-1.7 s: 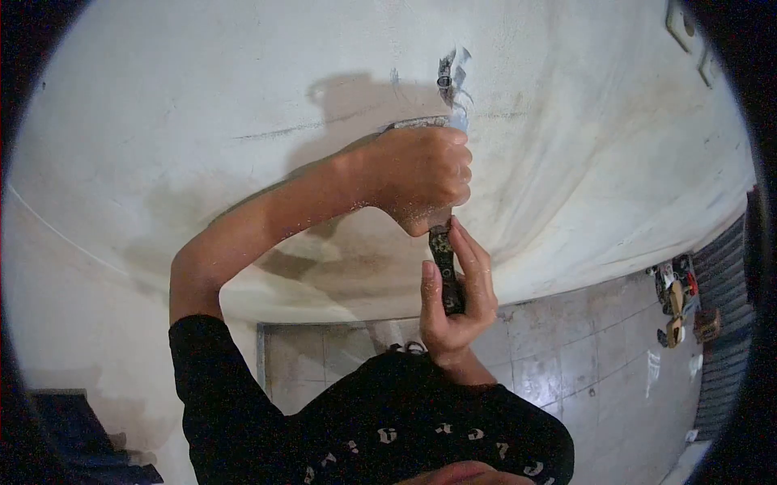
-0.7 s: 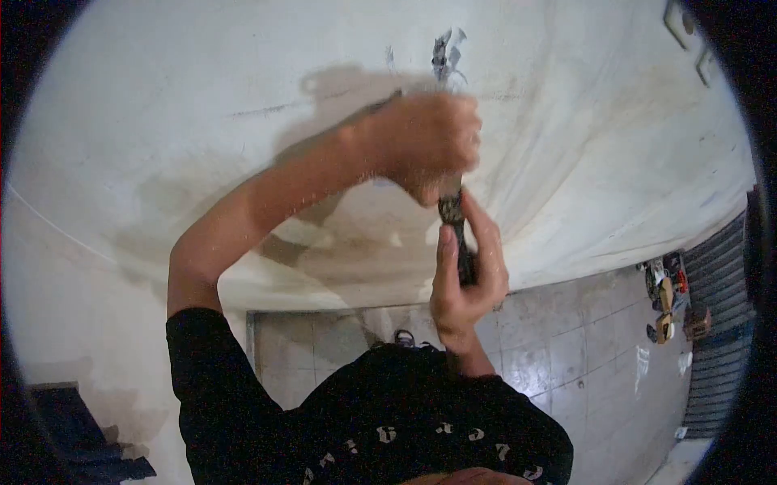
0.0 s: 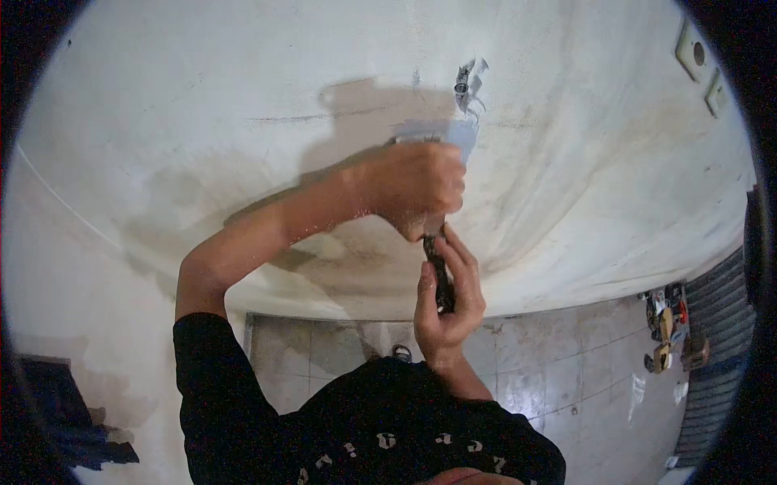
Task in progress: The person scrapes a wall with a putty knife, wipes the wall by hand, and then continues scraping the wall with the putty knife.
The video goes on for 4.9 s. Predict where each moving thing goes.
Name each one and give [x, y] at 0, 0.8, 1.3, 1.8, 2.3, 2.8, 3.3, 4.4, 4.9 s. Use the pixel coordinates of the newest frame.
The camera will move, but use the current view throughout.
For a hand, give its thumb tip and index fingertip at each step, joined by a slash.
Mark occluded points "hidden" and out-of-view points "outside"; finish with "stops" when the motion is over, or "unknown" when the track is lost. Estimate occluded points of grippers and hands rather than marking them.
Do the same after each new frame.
putty knife with black handle: [433, 229] [399, 228] [399, 225] [401, 233] [405, 214] [407, 224] [417, 237] [448, 225] [463, 224]
left hand: [418, 220]/[429, 207] [391, 218]/[393, 204] [391, 212]/[393, 202] [391, 218]/[395, 206] [396, 205]/[398, 193] [399, 210]/[401, 198] [404, 219]/[410, 209] [434, 225]/[440, 213] [441, 213]/[453, 202]
right hand: [431, 267]/[438, 241] [401, 268]/[405, 241] [403, 266]/[407, 234] [402, 272]/[409, 244] [405, 260]/[411, 231] [409, 267]/[411, 242] [419, 273]/[422, 249] [447, 268]/[457, 246] [463, 266]/[471, 246]

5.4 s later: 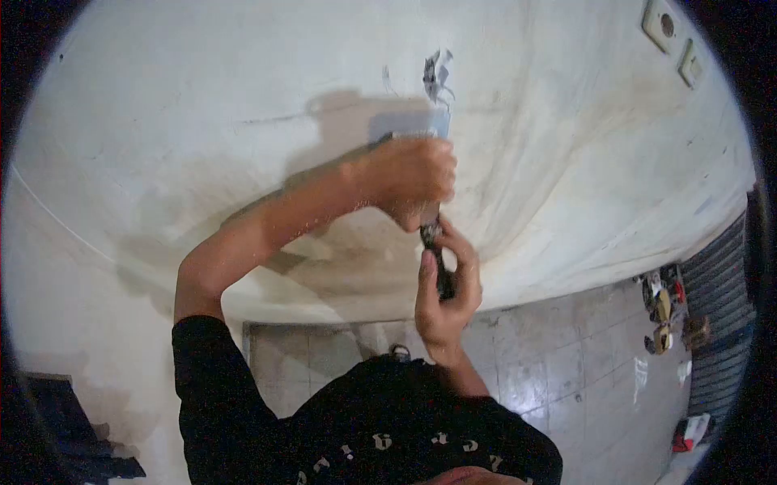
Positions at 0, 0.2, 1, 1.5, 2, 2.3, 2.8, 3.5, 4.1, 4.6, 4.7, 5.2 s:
putty knife with black handle: [429, 218] [441, 176] [416, 209] [410, 205] [396, 208] [392, 207] [396, 208] [401, 207] [400, 210] [401, 205] [401, 219] [411, 203]
left hand: [413, 204]/[421, 192] [415, 177]/[428, 161] [399, 199]/[410, 186] [393, 201]/[402, 187] [382, 205]/[388, 188] [376, 206]/[386, 187] [383, 199]/[389, 187] [386, 202]/[398, 186] [385, 202]/[395, 189] [381, 198]/[394, 184] [383, 202]/[396, 188] [395, 198]/[403, 188]
right hand: [431, 244]/[443, 224] [438, 222]/[452, 200] [417, 245]/[428, 224] [408, 247]/[418, 224] [394, 249]/[403, 224] [391, 249]/[399, 225] [394, 249]/[404, 226] [399, 252]/[411, 229] [399, 250]/[407, 227] [400, 248]/[407, 225] [403, 251]/[410, 229] [410, 249]/[417, 227]

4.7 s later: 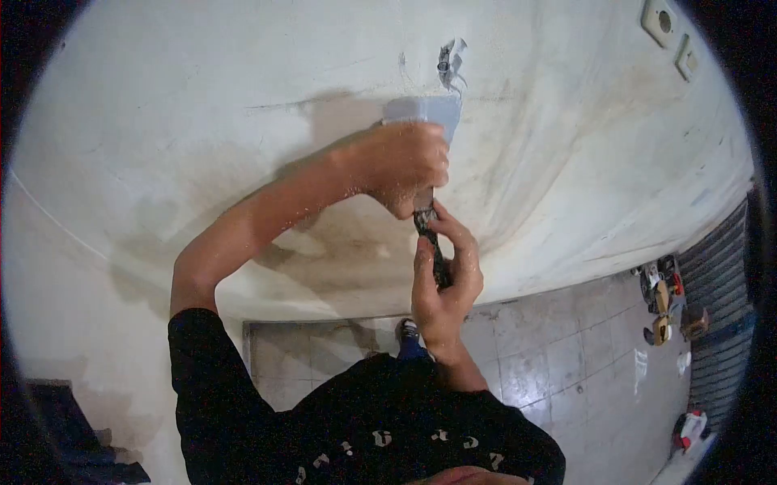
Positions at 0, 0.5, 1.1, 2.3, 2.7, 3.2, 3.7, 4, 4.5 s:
putty knife with black handle: [424, 205] [434, 189] [442, 190] [441, 192] [419, 203] [414, 189] [392, 198] [386, 210] [382, 200]
left hand: [402, 189]/[417, 175] [415, 185]/[423, 175] [418, 185]/[432, 174] [415, 191]/[431, 181] [398, 187]/[411, 175] [391, 183]/[403, 170] [375, 188]/[382, 177] [372, 200]/[377, 192] [362, 197]/[376, 181]
right hand: [428, 235]/[435, 213] [435, 233]/[443, 211] [444, 239]/[450, 218] [440, 232]/[445, 216] [422, 233]/[426, 218] [414, 232]/[417, 217] [391, 240]/[394, 223] [388, 254]/[389, 240] [381, 246]/[384, 232]

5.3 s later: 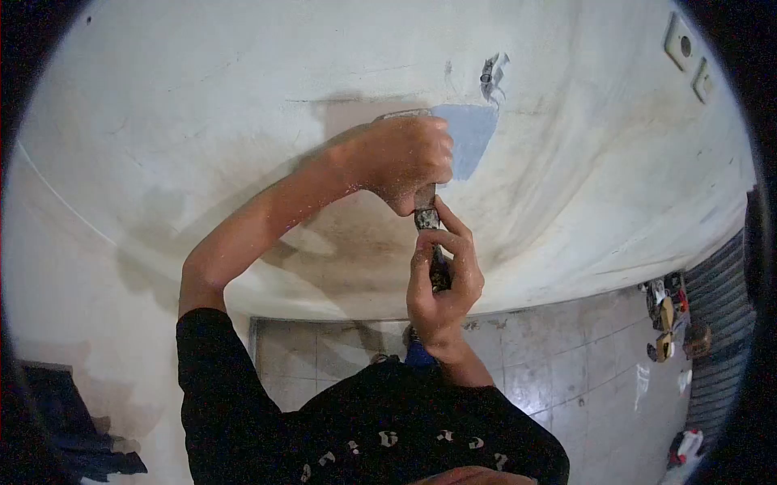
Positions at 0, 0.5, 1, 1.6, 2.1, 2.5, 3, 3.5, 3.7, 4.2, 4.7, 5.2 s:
putty knife with black handle: [425, 202] [424, 202] [430, 202] [430, 203] [434, 219] [431, 212] [430, 203] [430, 212] [425, 222] [439, 216] [426, 201] [426, 210]
left hand: [411, 191]/[415, 181] [405, 196]/[416, 183] [407, 194]/[422, 182] [409, 201]/[422, 187] [416, 208]/[424, 195] [414, 206]/[424, 191] [408, 200]/[419, 186] [412, 205]/[420, 194] [403, 206]/[415, 194] [413, 206]/[428, 191] [403, 200]/[421, 182] [401, 207]/[415, 191]
right hand: [424, 248]/[429, 232] [424, 248]/[429, 236] [428, 246]/[433, 235] [430, 247]/[435, 236] [434, 262]/[439, 251] [428, 257]/[433, 246] [428, 253]/[430, 244] [431, 257]/[433, 249] [426, 258]/[430, 251] [440, 256]/[444, 250] [432, 248]/[436, 242] [428, 255]/[433, 247]

